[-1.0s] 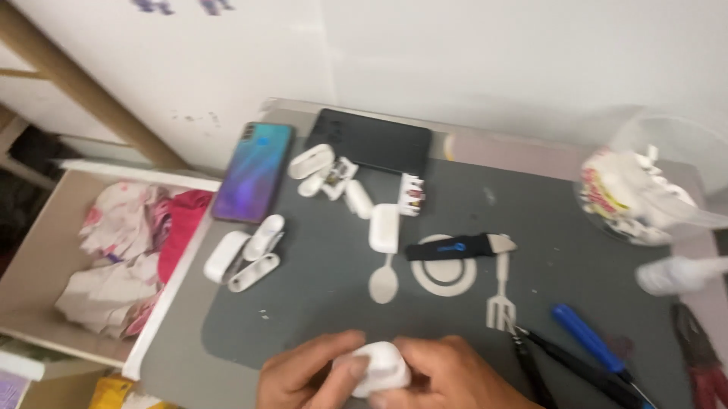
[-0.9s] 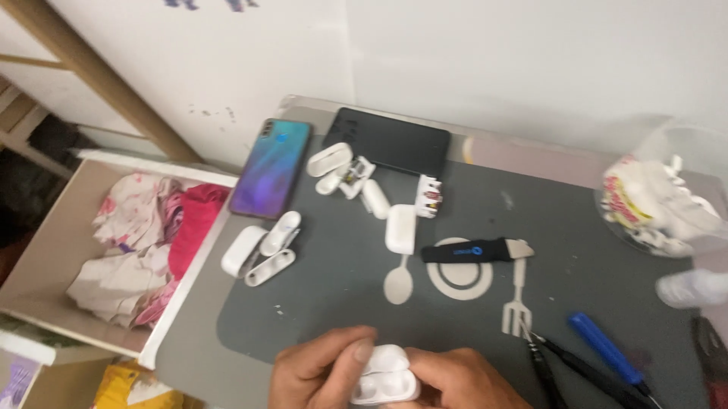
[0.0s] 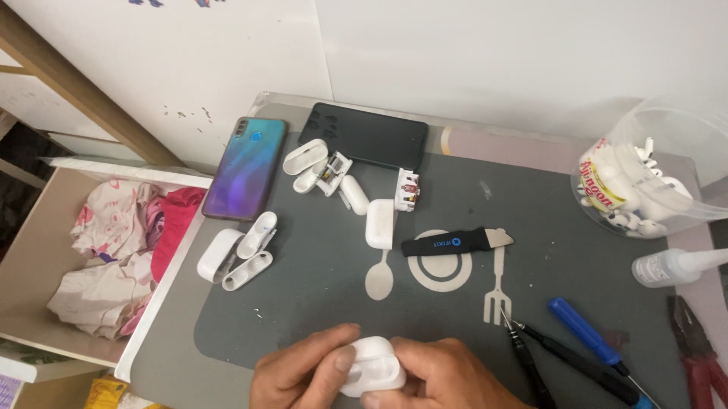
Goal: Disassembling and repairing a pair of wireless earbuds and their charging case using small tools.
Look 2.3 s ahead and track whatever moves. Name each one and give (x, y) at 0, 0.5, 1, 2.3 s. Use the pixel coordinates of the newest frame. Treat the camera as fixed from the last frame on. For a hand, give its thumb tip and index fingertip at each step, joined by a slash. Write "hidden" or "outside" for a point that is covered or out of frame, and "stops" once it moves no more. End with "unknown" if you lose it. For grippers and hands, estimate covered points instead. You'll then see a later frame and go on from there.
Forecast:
white earbud charging case: (372, 367) (368, 367) (376, 378) (387, 366)
left hand: (353, 358)/(357, 335) (373, 380)/(364, 335) (369, 380)/(365, 339) (370, 370)/(371, 348)
right hand: (372, 392)/(374, 381) (371, 390)/(368, 380) (378, 401)/(378, 383) (387, 389)/(403, 389)

